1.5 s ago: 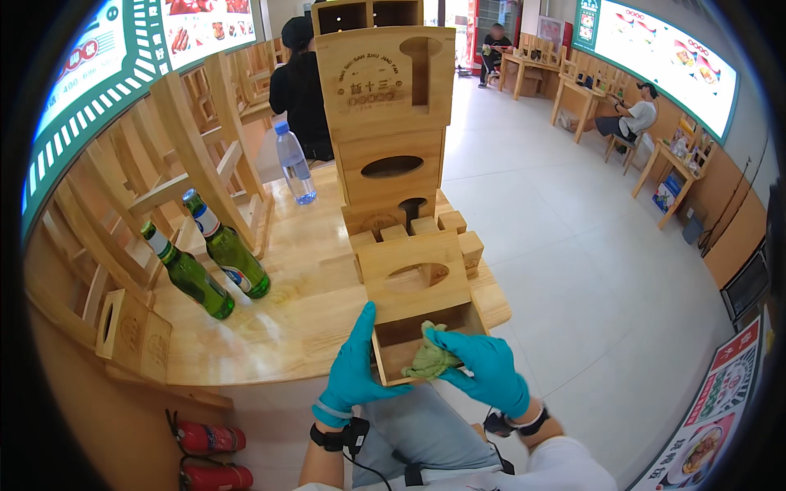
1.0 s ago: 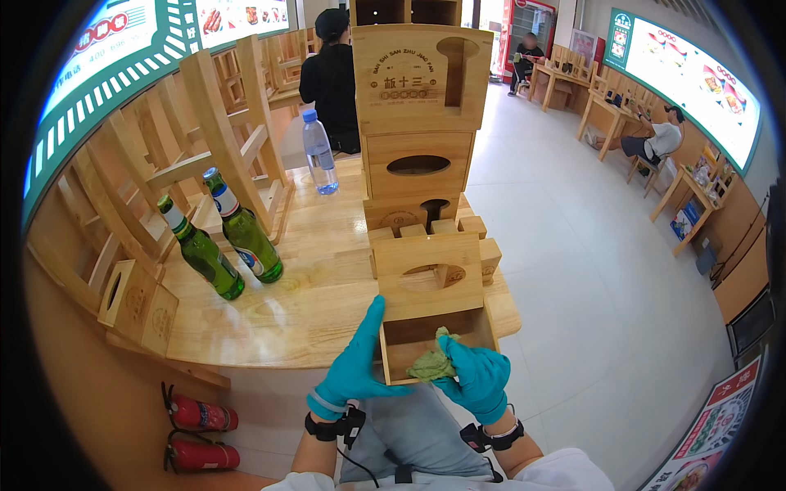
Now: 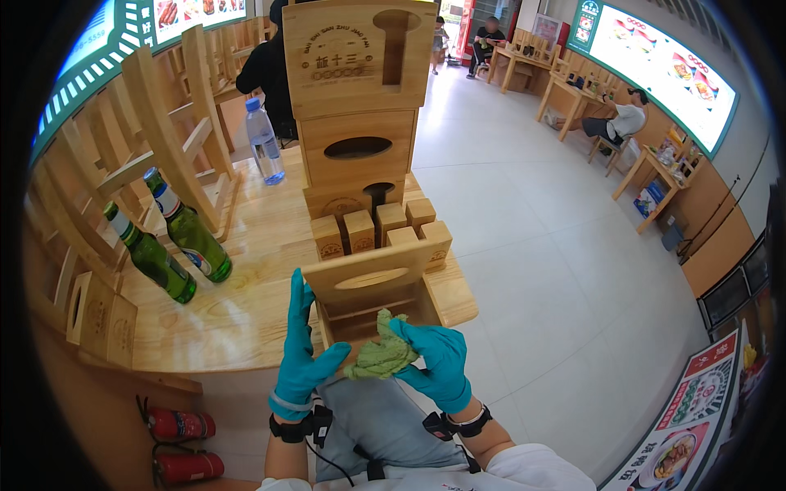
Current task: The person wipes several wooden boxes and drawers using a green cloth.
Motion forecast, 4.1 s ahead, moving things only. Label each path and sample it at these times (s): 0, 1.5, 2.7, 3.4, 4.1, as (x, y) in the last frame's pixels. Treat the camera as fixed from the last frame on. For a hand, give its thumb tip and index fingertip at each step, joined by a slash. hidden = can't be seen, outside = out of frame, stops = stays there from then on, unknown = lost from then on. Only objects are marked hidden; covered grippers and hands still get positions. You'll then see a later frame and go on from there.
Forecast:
green cloth: (382, 352) (542, 351) (517, 337) (498, 337) (506, 320)
wooden tissue box with hinged lid: (375, 307) (381, 319) (263, 295) (265, 252) (270, 222)
left hand: (348, 347)/(301, 276) (367, 367)/(368, 323) (304, 315)/(274, 271) (281, 256)/(276, 222) (285, 268)/(280, 206)
right hand: (383, 366)/(394, 320) (510, 333)/(542, 311) (494, 328)/(514, 302) (472, 332)/(498, 302) (494, 316)/(507, 294)

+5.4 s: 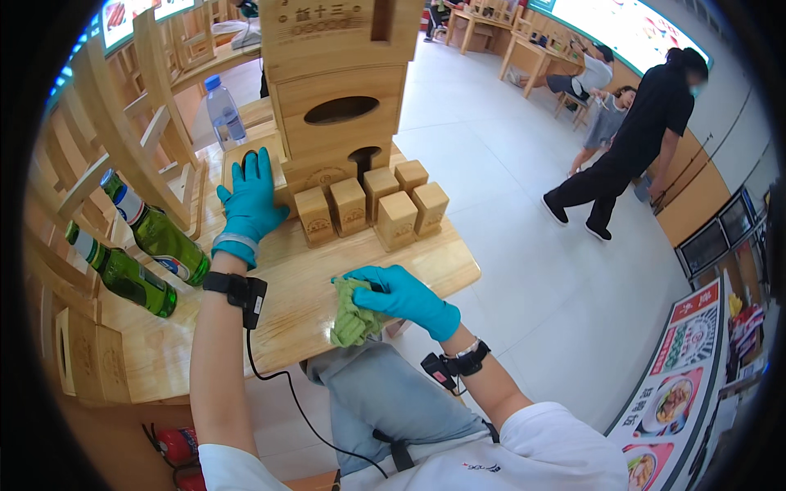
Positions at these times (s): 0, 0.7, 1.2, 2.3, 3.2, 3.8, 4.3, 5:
green cloth: (354, 314) (376, 321) (370, 323) (353, 331) (471, 298) (325, 276) (271, 299) (339, 322)
wooden tissue box with hinged lid: (76, 351) (76, 351) (77, 348) (118, 410) (331, 295) (329, 306) stops
left hand: (283, 213)/(263, 151) (139, 363)/(77, 376) (84, 367)/(64, 368) (112, 415)/(89, 397) (349, 347)/(337, 289) (344, 368)/(257, 281) (331, 364)/(261, 297) (338, 367)/(252, 286)
right hand: (353, 296)/(342, 280) (366, 298)/(362, 296) (359, 303)/(353, 297) (344, 311)/(343, 305) (478, 272)/(457, 260) (325, 305)/(298, 250) (293, 326)/(252, 301) (376, 344)/(337, 336)

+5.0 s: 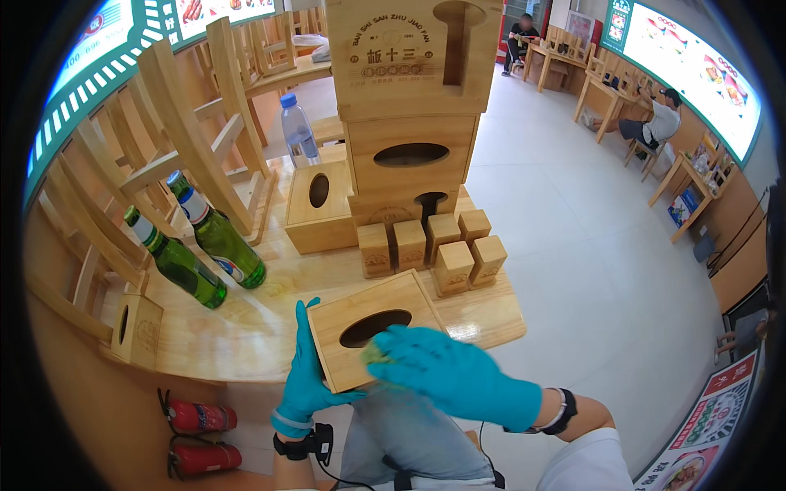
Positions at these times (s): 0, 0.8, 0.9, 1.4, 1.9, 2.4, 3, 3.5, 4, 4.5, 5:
green cloth: (378, 354) (333, 344) (342, 338) (425, 326) (424, 350) (381, 378) (426, 318) (431, 314) (435, 310) (435, 352) (434, 402)
wooden tissue box with hinged lid: (376, 331) (411, 353) (411, 353) (412, 350) (403, 334) (401, 335) (402, 344) stops
left hand: (368, 393)/(303, 301) (382, 412)/(364, 334) (383, 410)/(356, 325) (388, 407)/(342, 303) (395, 395)/(333, 300) (385, 395)/(331, 303) (386, 404)/(338, 301) (382, 405)/(332, 311) (382, 407)/(331, 302) (384, 406)/(337, 303) (386, 406)/(339, 303)
right hand: (408, 381)/(373, 366) (365, 367)/(316, 350) (375, 363)/(327, 346) (444, 344)/(416, 310) (430, 380)/(409, 349) (392, 389)/(373, 366) (429, 337)/(416, 285) (361, 355)/(321, 315) (463, 331)/(425, 298) (463, 400)/(429, 369) (422, 418)/(400, 351)

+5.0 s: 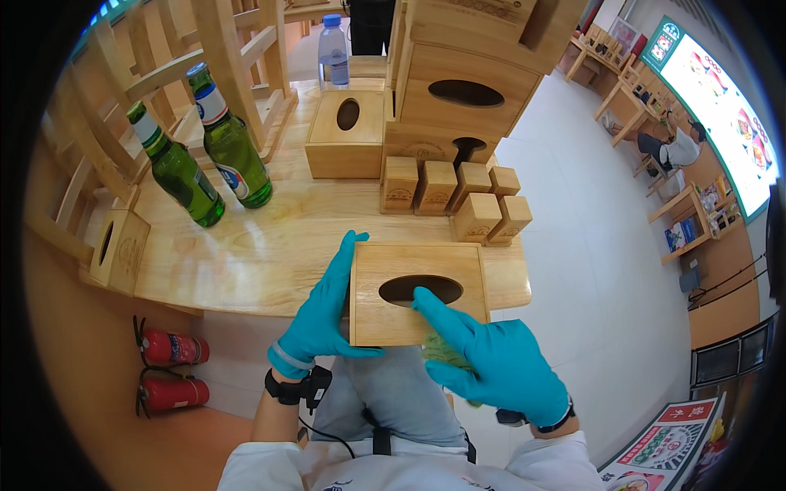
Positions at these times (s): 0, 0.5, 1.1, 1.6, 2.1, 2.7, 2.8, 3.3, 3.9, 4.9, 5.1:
green cloth: (447, 356) (459, 295) (469, 222) (401, 335) hidden hidden hidden (430, 415) (479, 370) (472, 341) (472, 341)
wooden tissue box with hinged lid: (419, 293) (424, 292) (423, 283) (415, 275) (416, 276) (421, 281) (422, 280) (422, 279) (423, 282) (415, 278) (415, 278)
right hand: (429, 373)/(421, 295) (454, 335)/(422, 279) (449, 229)/(452, 158) (381, 350)/(385, 277) (344, 347)/(360, 291) (417, 351)/(417, 303) (415, 345)/(416, 299) (440, 414)/(426, 380) (487, 355)/(498, 317) (474, 315)/(484, 330) (473, 314)/(484, 328)

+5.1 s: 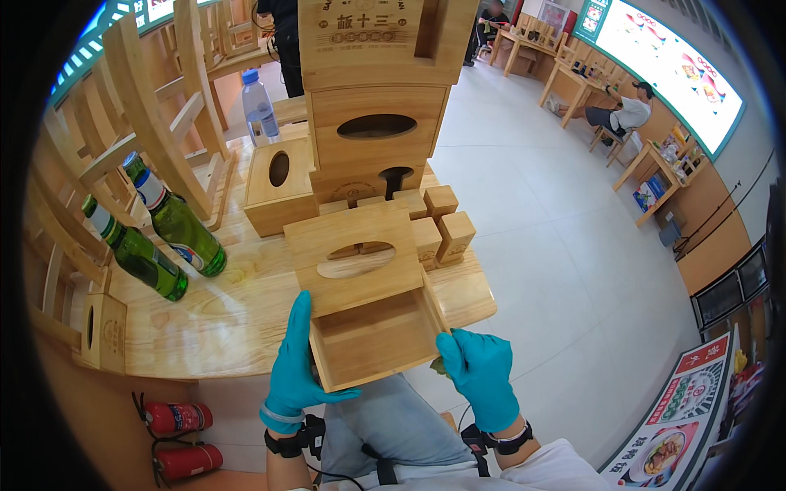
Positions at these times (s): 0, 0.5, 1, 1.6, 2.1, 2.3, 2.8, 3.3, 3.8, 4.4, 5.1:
green cloth: (441, 365) (441, 365) (433, 372) (485, 366) (261, 237) (270, 248) (305, 227) (331, 217) (348, 217) (305, 242) (374, 249)
left hand: (363, 395)/(306, 297) (361, 394)/(304, 294) (350, 397)/(297, 299) (356, 397)/(305, 299) (360, 396)/(322, 305) (359, 396)/(326, 315) (360, 396)/(326, 317) (360, 397)/(329, 318) (361, 398)/(330, 317) (361, 399)/(331, 317) (360, 398)/(337, 324)
right hand: (435, 339)/(451, 349) (435, 340)/(454, 355) (427, 350)/(445, 358) (473, 340)/(472, 333) (284, 274)/(242, 239) (292, 293)/(249, 266) (329, 276)/(283, 247) (353, 264)/(307, 233) (367, 259)/(322, 226) (313, 286)/(265, 250) (381, 314)/(337, 302)

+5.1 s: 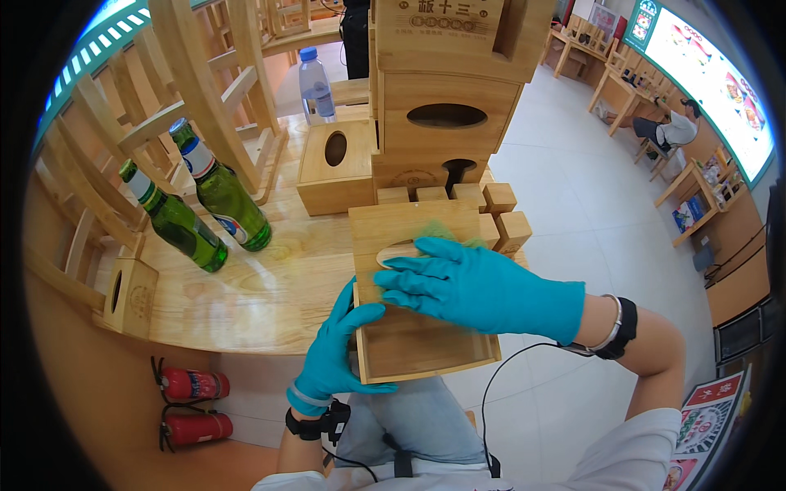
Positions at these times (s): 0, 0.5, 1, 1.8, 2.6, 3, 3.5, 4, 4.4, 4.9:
green cloth: (432, 239) (415, 241) (408, 209) (433, 345) (385, 349) (403, 325) hidden hidden hidden (523, 302)
right hand: (431, 306)/(389, 290) (451, 271)/(419, 241) (441, 239)/(401, 220) (468, 351)/(426, 322) (413, 355)/(387, 354) (429, 342)/(406, 330) (403, 336)/(388, 314) (398, 341)/(389, 331) (419, 335)/(417, 326) (552, 314)/(540, 265)

